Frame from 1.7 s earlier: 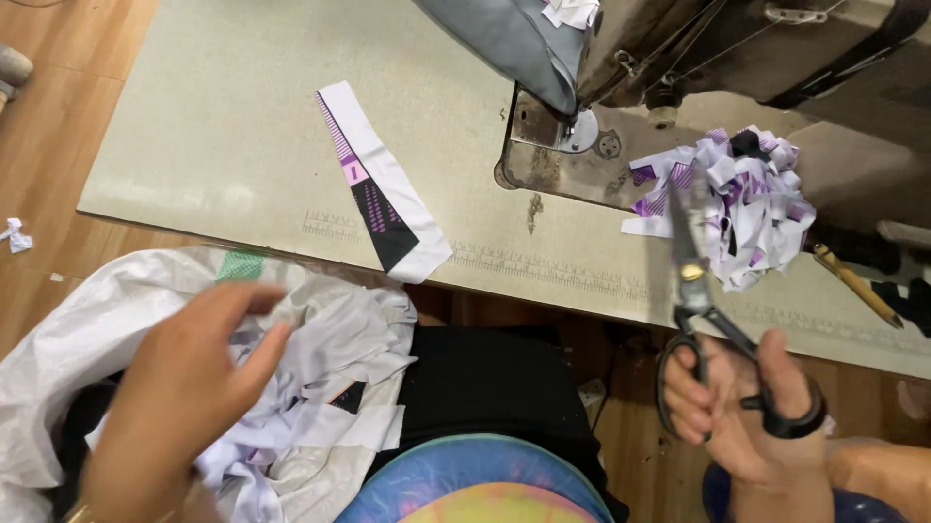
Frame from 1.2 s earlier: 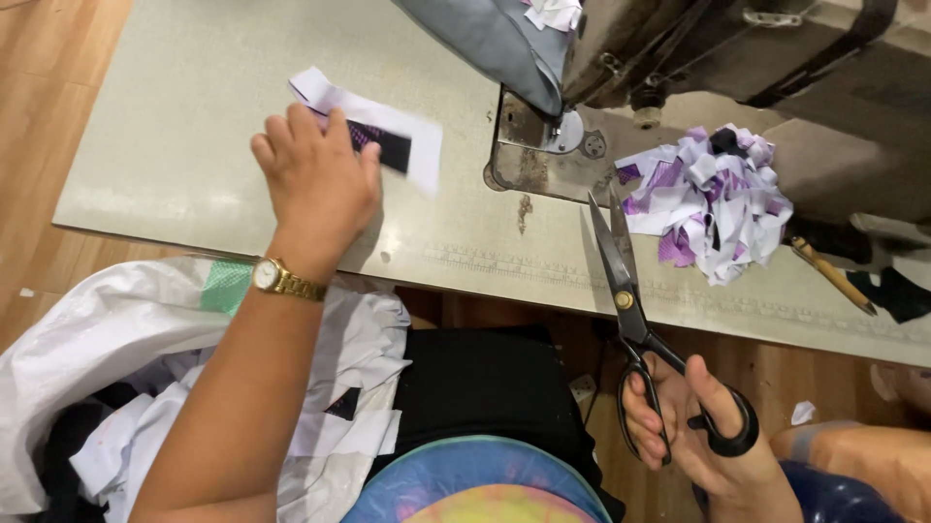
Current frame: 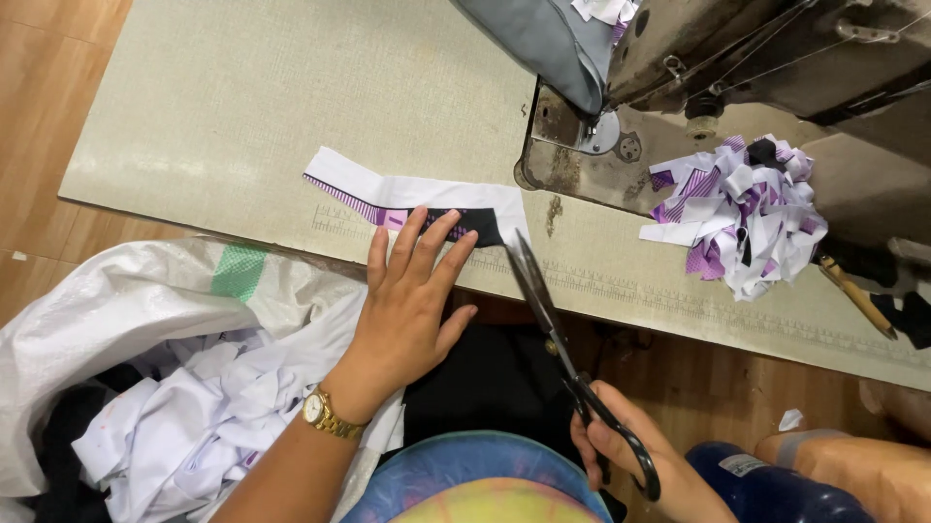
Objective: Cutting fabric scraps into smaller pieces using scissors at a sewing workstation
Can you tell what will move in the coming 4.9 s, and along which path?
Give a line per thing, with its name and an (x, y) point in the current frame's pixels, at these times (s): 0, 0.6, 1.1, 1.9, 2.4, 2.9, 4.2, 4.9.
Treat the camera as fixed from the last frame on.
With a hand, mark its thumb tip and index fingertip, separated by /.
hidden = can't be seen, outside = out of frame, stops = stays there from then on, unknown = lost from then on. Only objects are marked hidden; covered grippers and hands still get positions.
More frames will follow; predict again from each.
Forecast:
black tailor scissors: (556, 346) (556, 340) (553, 335) (561, 344) (544, 319) (527, 291) (568, 364) (559, 322)
left hand: (470, 308)/(474, 236) (460, 309)/(478, 248) (461, 316)/(481, 250) (457, 316)/(483, 256) (457, 318)/(483, 255) (454, 318)/(482, 259) (474, 311)/(483, 230) (467, 312)/(483, 232)
right hand: (584, 416)/(579, 437) (582, 410)/(582, 423) (580, 411)/(585, 417) (588, 415)/(604, 428) (562, 390)/(582, 401) (541, 355)/(561, 373) (619, 437)/(596, 451) (583, 392)/(606, 402)

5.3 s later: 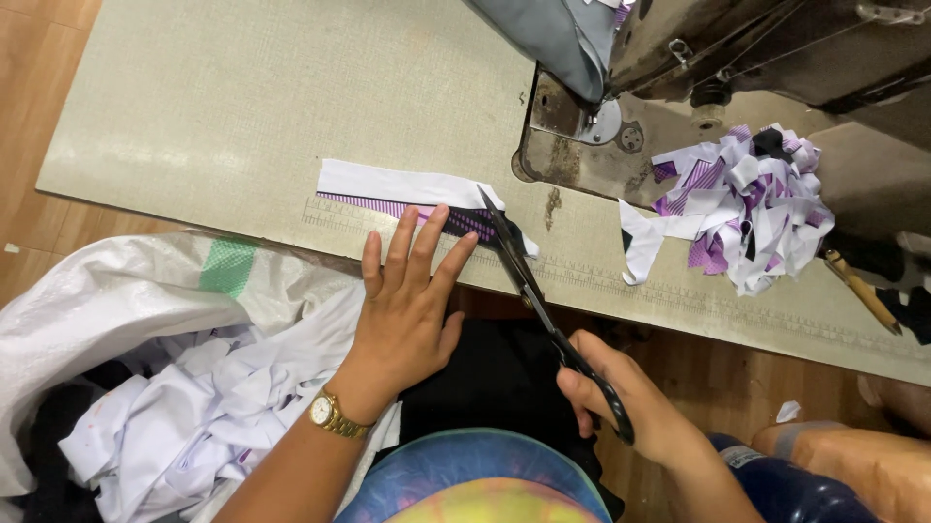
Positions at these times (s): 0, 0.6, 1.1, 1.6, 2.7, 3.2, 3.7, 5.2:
black tailor scissors: (537, 301) (522, 281) (631, 311) (558, 363) (536, 294) (533, 283) (578, 288) (532, 318)
purple-dotted black and white fabric offcut: hidden hidden hidden hidden hidden hidden (560, 228) (614, 253)
right hand: (558, 374)/(579, 388) (532, 340)/(551, 360) (648, 372)/(648, 398) (608, 434)/(573, 436) (555, 366)/(582, 375) (550, 352)/(583, 362) (592, 358)/(616, 370) (549, 394)/(574, 398)

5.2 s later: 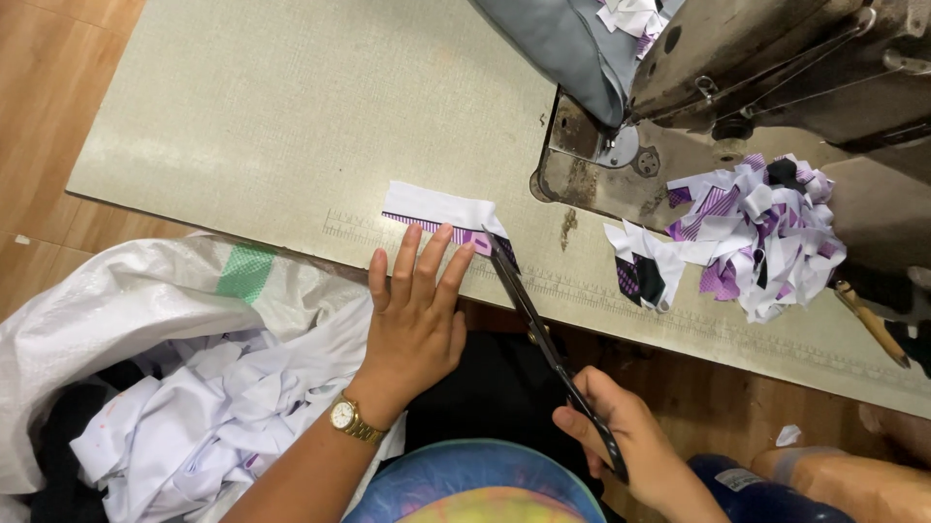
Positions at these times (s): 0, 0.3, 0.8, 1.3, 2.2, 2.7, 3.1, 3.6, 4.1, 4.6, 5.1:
black tailor scissors: (540, 334) (535, 327) (521, 302) (609, 309) (539, 344) (539, 377) (519, 349) (526, 345) (513, 318) (496, 292) (476, 308)
white, purple and black fabric strip: (442, 214) (445, 213) (444, 214) (442, 218) (464, 226) (460, 230) (455, 226) (453, 226) (450, 228) (446, 227) (465, 231)
left hand: (454, 313)/(470, 246) (453, 315)/(469, 246) (453, 318)/(469, 249) (447, 319)/(475, 253) (443, 318)/(477, 263) (447, 324)/(466, 254) (449, 328)/(461, 254) (448, 327)/(463, 258) (447, 326)/(461, 258) (446, 327)/(458, 259) (435, 336)/(435, 283)
right hand: (554, 411)/(579, 417) (555, 408)/(577, 416) (532, 376)/(564, 390) (619, 375)/(637, 399) (566, 423)/(578, 429) (578, 459)/(538, 429) (539, 433)/(550, 445) (539, 422)/(565, 435) (526, 395)/(559, 408) (506, 358)/(539, 375) (494, 376)/(522, 393)

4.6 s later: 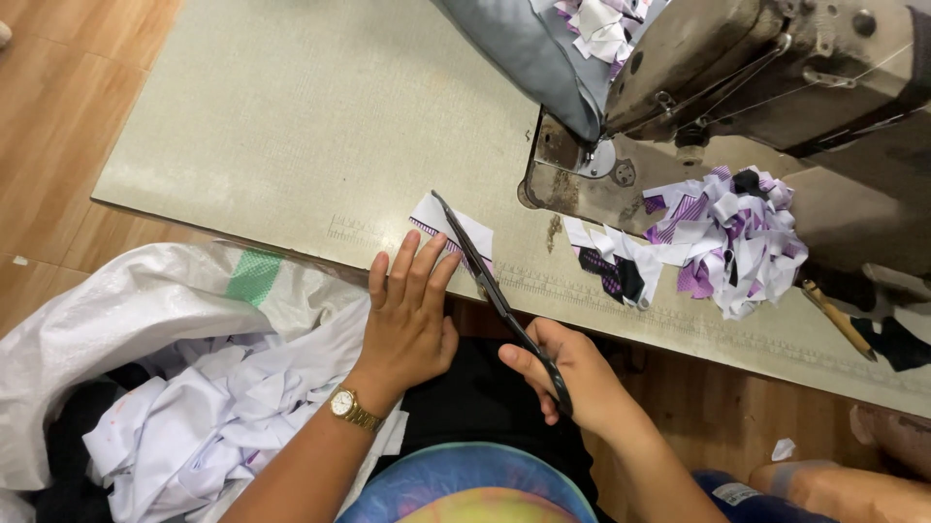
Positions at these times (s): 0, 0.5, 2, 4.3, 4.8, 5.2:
black tailor scissors: (490, 288) (472, 302) (662, 274) (647, 243) (639, 250) (605, 317)
left hand: (444, 321)/(455, 255) (433, 328)/(434, 275) (263, 447)/(211, 366) unknown
right hand: (501, 349)/(532, 365) (490, 366)/(516, 383) (652, 320)/(678, 341) (655, 329)/(667, 306) (632, 324)/(658, 319) (633, 403)/(633, 397)

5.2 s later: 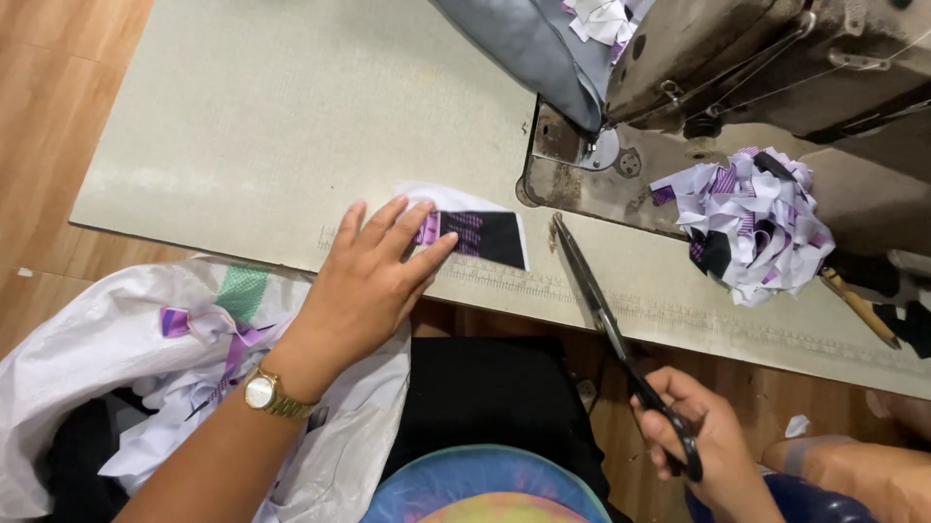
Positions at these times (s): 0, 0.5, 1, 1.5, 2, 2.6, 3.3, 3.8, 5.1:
black tailor scissors: (607, 323) (566, 335) (621, 345) (572, 341) (567, 331) (573, 330) (613, 316) (568, 363) (544, 311)
black fabric offcut with white edge: hidden hidden hidden hidden hidden (560, 264) (610, 258) (646, 278) (646, 278)
left hand: (423, 271)/(451, 241) (327, 280)/(331, 264) (495, 303)/(501, 255) (489, 309)/(500, 265) (489, 307)/(499, 265) (488, 306)/(501, 268) (482, 311)/(503, 270) stops
right hand: (638, 415)/(638, 406) (611, 410)/(597, 417) (657, 433)/(637, 434) (613, 430)/(592, 422) (601, 408)/(596, 418) (597, 407)/(610, 419) (626, 401)/(630, 410) (617, 441)/(595, 449) (567, 383)/(583, 396)

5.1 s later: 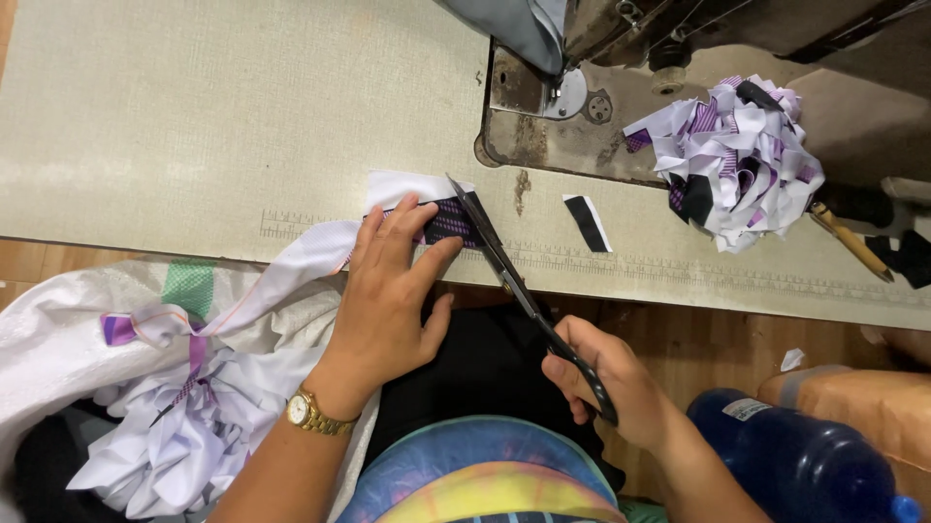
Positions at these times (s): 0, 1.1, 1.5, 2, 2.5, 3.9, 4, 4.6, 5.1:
black tailor scissors: (515, 285) (518, 306) (517, 302) (521, 307) (520, 307) (506, 282) (496, 268) (579, 298) (493, 316)
long white, purple and black fabric strip: (419, 202) (402, 224) (400, 235) (409, 251) (412, 237) (403, 207) stops
left hand: (444, 295)/(458, 244) (301, 327)/(273, 316) (304, 347)/(286, 317) (323, 345)/(328, 329) (391, 281)/(395, 246) (392, 251)/(393, 212) (391, 251)/(392, 211) (385, 241)/(388, 205) (390, 248)/(386, 204)
right hand: (543, 358)/(561, 370) (548, 385)/(570, 391) (548, 382)/(570, 389) (546, 390)/(572, 395) (545, 391)/(573, 398) (540, 356)/(553, 371) (527, 344)/(545, 359) (603, 371)/(604, 391) (534, 391)/(532, 403)

